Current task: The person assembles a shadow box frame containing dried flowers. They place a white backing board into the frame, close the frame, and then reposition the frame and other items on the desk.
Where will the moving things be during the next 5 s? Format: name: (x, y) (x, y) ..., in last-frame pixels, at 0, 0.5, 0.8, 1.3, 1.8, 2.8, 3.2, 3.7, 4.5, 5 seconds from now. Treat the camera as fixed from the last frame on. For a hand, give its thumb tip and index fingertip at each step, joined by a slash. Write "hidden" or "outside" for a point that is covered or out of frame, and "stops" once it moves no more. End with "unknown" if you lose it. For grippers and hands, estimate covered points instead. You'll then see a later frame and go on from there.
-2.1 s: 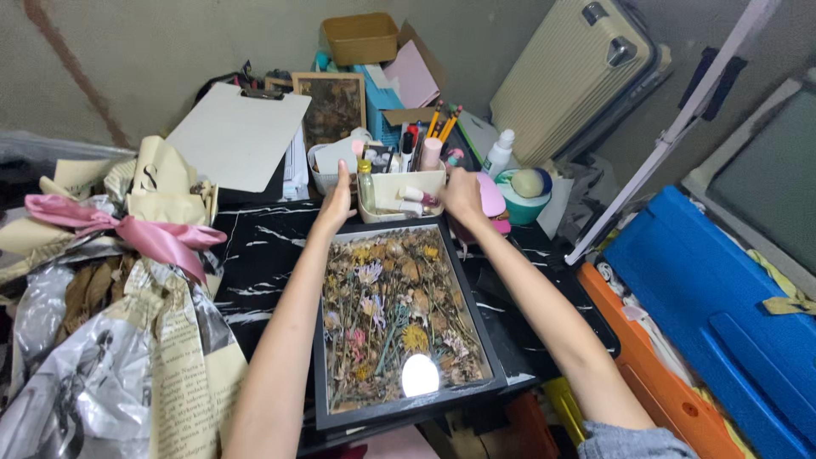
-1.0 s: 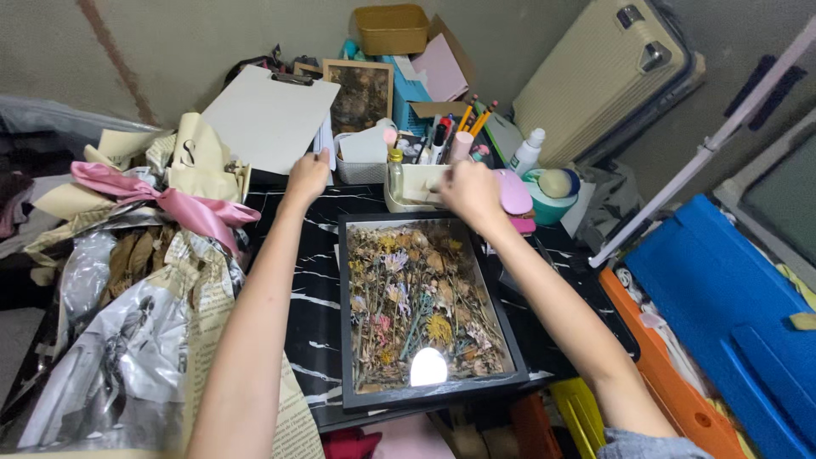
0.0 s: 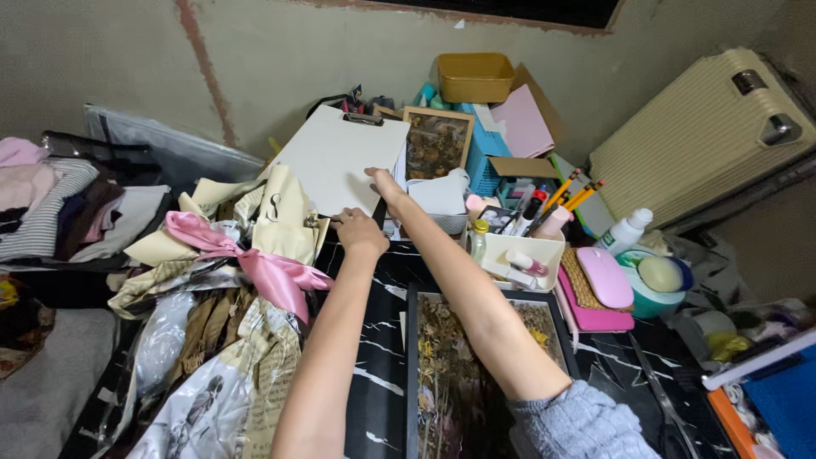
paper-wrapped bouquet with pink ribbon: (217, 325) (217, 325) (217, 325) (217, 325) (215, 382) (212, 367) (194, 339) stops
slim white cosmetic tube: (513, 274) (513, 274) (513, 274) (513, 274) (513, 274) (513, 274) (513, 274) (513, 274) (513, 274) (526, 257)
left hand: (381, 238)/(357, 216) (391, 238)/(368, 215) (393, 232)/(371, 211) (224, 188)/(164, 159) (254, 324)/(166, 298) (278, 327)/(175, 280) (460, 282)/(404, 221) (485, 257)/(453, 223) (474, 263)/(458, 248) (471, 272)/(452, 248)
right hand: (364, 170)/(372, 169) (355, 180)/(381, 169) (364, 173)/(368, 172) (334, 208)/(323, 207) (263, 334)/(305, 295) (358, 346)/(385, 287) (540, 284)/(535, 249) (538, 259)/(559, 228) (530, 258)/(535, 239) (510, 257)/(518, 244)

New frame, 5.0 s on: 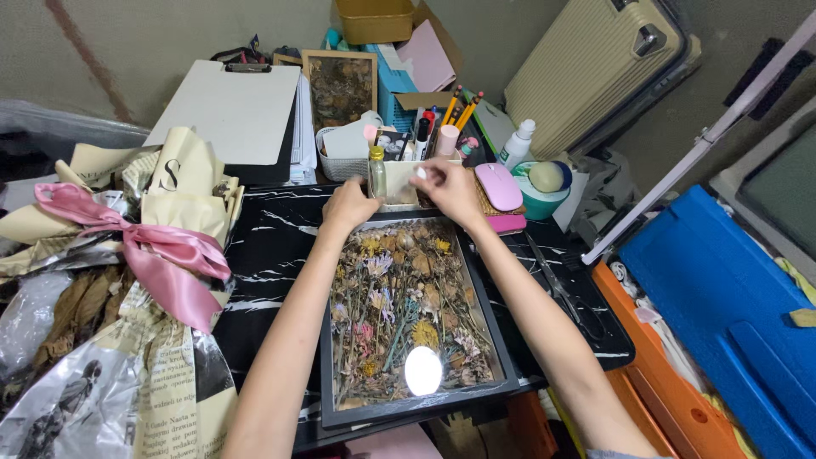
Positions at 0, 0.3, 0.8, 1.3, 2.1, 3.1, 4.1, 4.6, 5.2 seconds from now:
slim white cosmetic tube: (422, 177) (391, 172) stops
left hand: (382, 203)/(363, 185) (383, 201)/(361, 175) (383, 199)/(362, 170) (382, 200)/(364, 164) (387, 202)/(360, 155) (389, 204)/(350, 166) stops
right hand: (412, 182)/(419, 169) (396, 169)/(396, 153) (423, 181)/(423, 167) (393, 181)/(399, 171) (412, 182)/(411, 176) (436, 184)/(444, 174) (427, 203)/(429, 199) (444, 199)/(437, 198) (443, 193)/(435, 195)

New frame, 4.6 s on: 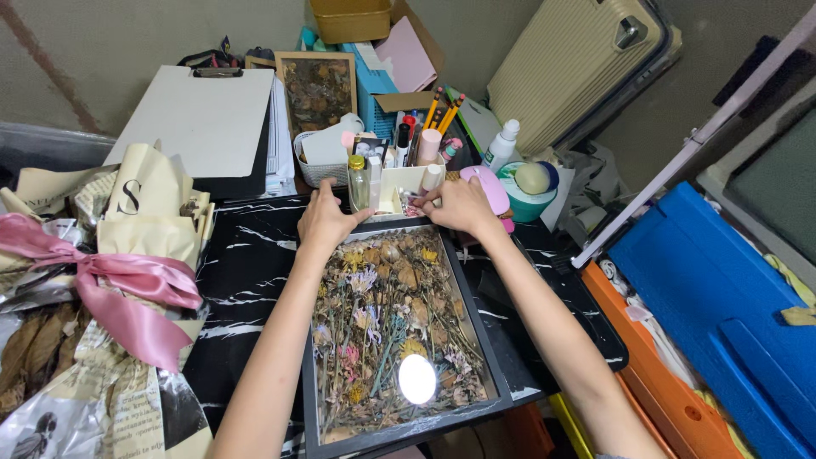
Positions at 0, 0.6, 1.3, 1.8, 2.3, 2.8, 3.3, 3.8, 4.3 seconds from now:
left hand: (372, 215)/(329, 181) (369, 212)/(332, 182) (368, 214)/(331, 189) (372, 188)/(353, 184) (404, 211)/(405, 192) (373, 170)/(368, 147) (384, 178)/(377, 149) (398, 213)/(402, 202) (386, 217)/(387, 214)
right hand: (430, 209)/(423, 207) (429, 203)/(421, 204) (409, 207)/(412, 201) (412, 192)/(418, 187) (423, 210)/(425, 199) (433, 204)/(421, 196) (421, 204)/(421, 196) (428, 210)/(421, 205) (423, 178)/(422, 174)

